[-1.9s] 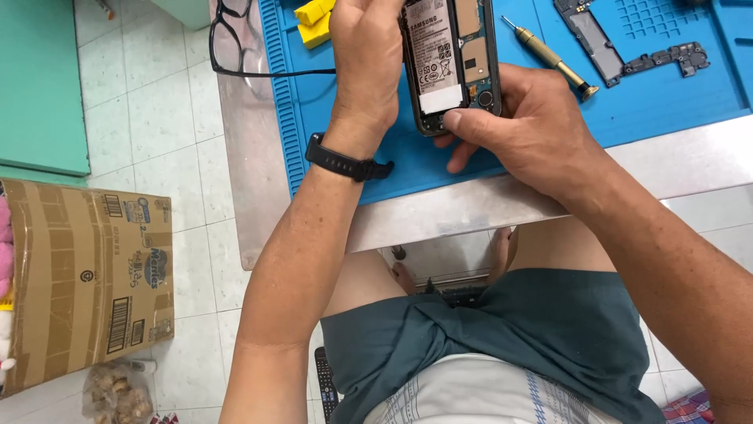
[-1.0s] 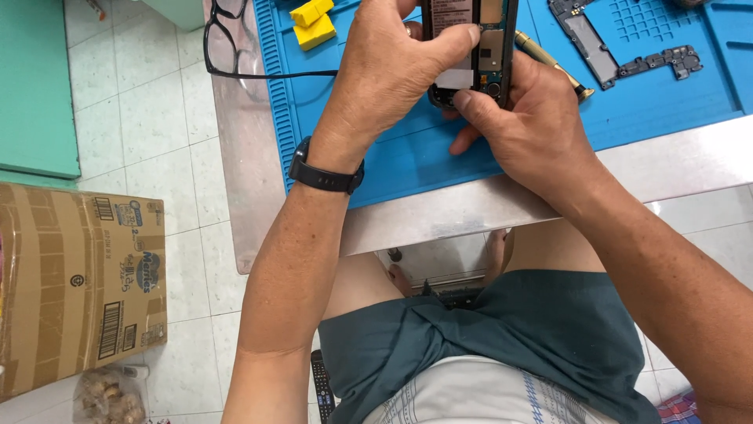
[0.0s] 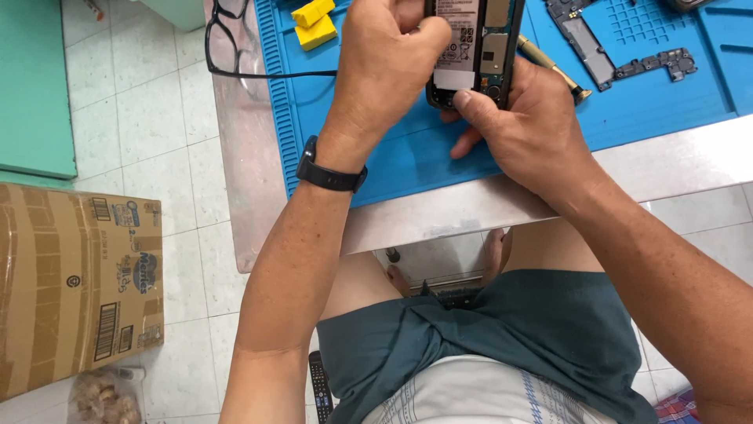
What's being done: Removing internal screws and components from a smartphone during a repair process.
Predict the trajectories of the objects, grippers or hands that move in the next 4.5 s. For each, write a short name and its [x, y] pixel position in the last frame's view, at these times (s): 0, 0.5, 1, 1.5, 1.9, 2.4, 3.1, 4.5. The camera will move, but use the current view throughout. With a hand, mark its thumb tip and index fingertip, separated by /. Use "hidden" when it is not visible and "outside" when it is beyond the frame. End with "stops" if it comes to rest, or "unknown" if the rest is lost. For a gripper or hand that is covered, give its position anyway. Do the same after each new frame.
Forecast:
opened Samsung smartphone with white battery: [473, 24] [465, 30] [459, 24] [456, 31] [472, 36] [463, 34] [450, 41] [447, 44]
left hand: [437, 28]/[394, 31] outside/[425, 1] outside outside/[412, 3] outside/[433, 1] [464, 14]/outside outside outside
right hand: [459, 94]/[456, 85] [462, 99]/[451, 78] [504, 59]/[469, 37] [480, 79]/[455, 47] [478, 88]/[463, 61] [462, 96]/[456, 76] [455, 106]/[448, 74] [466, 96]/[453, 49]

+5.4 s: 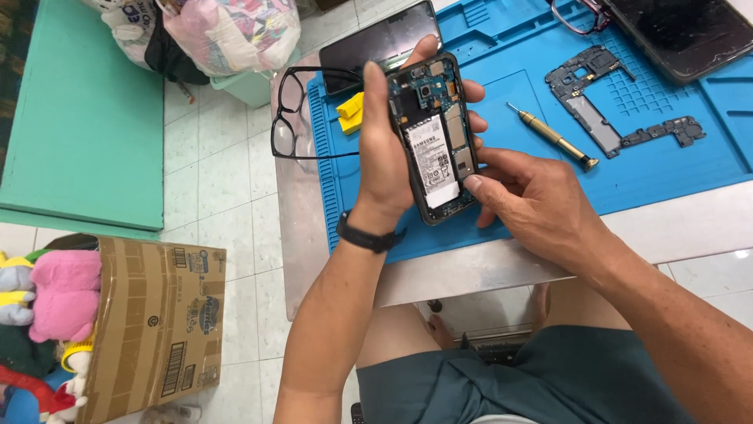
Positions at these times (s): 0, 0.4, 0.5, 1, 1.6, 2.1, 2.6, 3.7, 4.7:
opened Samsung smartphone with white battery: [434, 139] [436, 139] [438, 140] [438, 146] [442, 146] [456, 155] [464, 157] stops
small black speaker module: [665, 130] [665, 130] [665, 130] [665, 130] [665, 130] [665, 130] [665, 130] [675, 131] [685, 149]
left hand: [371, 72]/[438, 39] [370, 74]/[438, 50] [372, 74]/[439, 50] [383, 88]/[459, 90] [388, 92]/[453, 91] [414, 100]/[429, 86] [442, 104]/[443, 89] [439, 107]/[432, 108] [429, 84]/[415, 87]
right hand: [473, 181]/[455, 155] [481, 172]/[457, 162] [483, 170]/[457, 158] [492, 168]/[462, 158] [486, 169]/[468, 148] [505, 184]/[504, 160] [475, 218]/[484, 189] [689, 141]/[668, 114] [677, 159]/[653, 134]

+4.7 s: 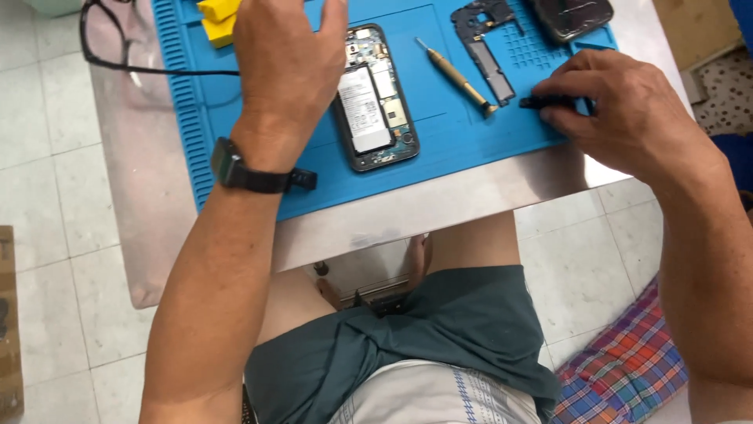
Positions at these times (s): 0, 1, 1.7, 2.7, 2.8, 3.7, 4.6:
small black speaker module: [555, 102] [440, 140] [398, 152] [396, 149] [395, 148] [394, 147] [388, 152]
left hand: outside [376, 55]/[370, 61] [376, 163]/[374, 154] [358, 157]/[369, 146] [359, 157]/[366, 145] [352, 179]/[370, 157] [340, 173]/[367, 150]
right hand: [550, 111]/[533, 87] [433, 137]/[436, 123] [428, 154]/[431, 122] [413, 153]/[416, 135] [413, 155]/[416, 137] [410, 164]/[414, 133] [405, 175]/[398, 133]

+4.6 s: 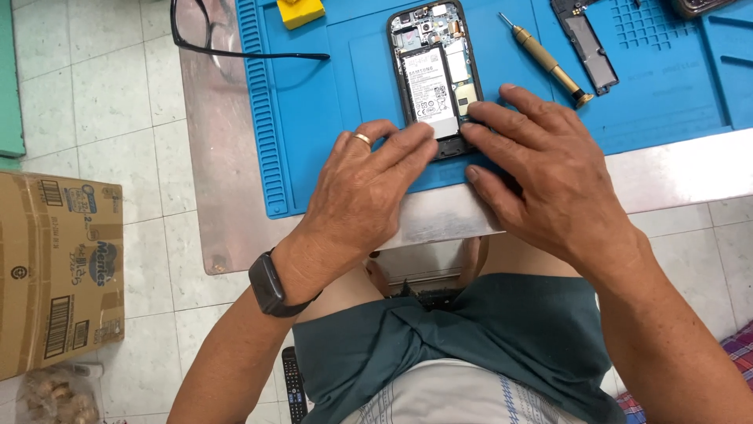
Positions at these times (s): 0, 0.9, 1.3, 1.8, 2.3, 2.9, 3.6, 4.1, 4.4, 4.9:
left hand: [399, 164]/[430, 142] [377, 163]/[406, 133] [388, 164]/[414, 142] [396, 171]/[416, 144] [418, 166]/[420, 143] [418, 149]/[425, 146] [422, 164]/[420, 142] [419, 166]/[421, 148] [421, 169]/[422, 149] [418, 163]/[426, 151]
right hand: [469, 171]/[466, 125] [469, 171]/[466, 122] [477, 154]/[484, 111] [468, 162]/[470, 116] [476, 161]/[472, 122] [478, 125]/[477, 118] [478, 129]/[472, 105] [481, 133]/[471, 111] [481, 139]/[470, 119] [476, 148]/[470, 115]

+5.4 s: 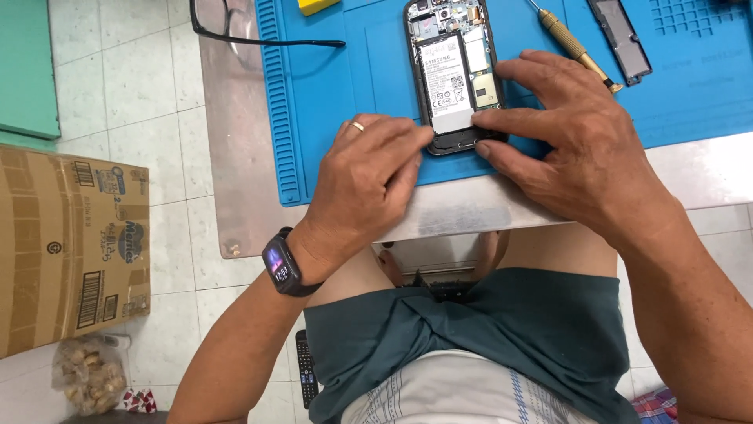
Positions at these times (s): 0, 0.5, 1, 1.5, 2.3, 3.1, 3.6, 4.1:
small black speaker module: [462, 139] [463, 138] [465, 141] [477, 135] [474, 135] [494, 128] [503, 125] [491, 129]
left hand: [412, 148]/[427, 133] [413, 153]/[432, 139] [405, 146]/[445, 140] [405, 149]/[452, 136] [414, 150]/[448, 140] [451, 128]/[473, 108] [455, 134]/[493, 105] [458, 129]/[480, 107]
right hand: [487, 143]/[480, 112] [485, 149]/[481, 116] [482, 158]/[478, 127] [543, 122]/[515, 101] [532, 143]/[504, 125] [591, 124]/[550, 99] [555, 120]/[525, 103] [517, 113]/[515, 114]

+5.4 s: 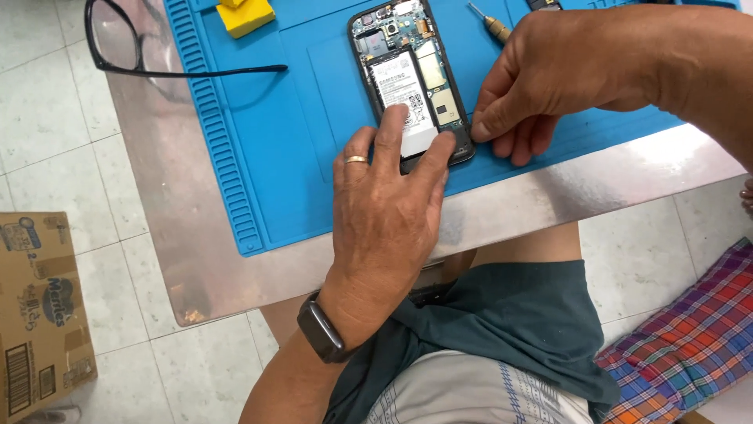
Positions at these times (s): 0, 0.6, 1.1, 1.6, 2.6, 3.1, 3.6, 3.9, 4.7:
small black speaker module: [458, 147] [455, 146] [455, 144] [439, 155] [427, 160] [409, 170] [410, 169] [407, 170] [406, 174]
left hand: [432, 170]/[445, 138] [434, 169]/[438, 137] [430, 176]/[445, 146] [411, 171]/[419, 145] [375, 193]/[398, 157] [371, 196]/[392, 165] [366, 197]/[386, 162] [367, 197]/[386, 163] [366, 203]/[386, 168]
right hand: [479, 128]/[481, 146] [472, 133]/[480, 146] [470, 138]/[476, 143] [453, 143]/[472, 141] [437, 153]/[486, 146] [409, 163]/[439, 168] [409, 158]/[438, 166] [405, 157]/[436, 163] [398, 156]/[428, 158]

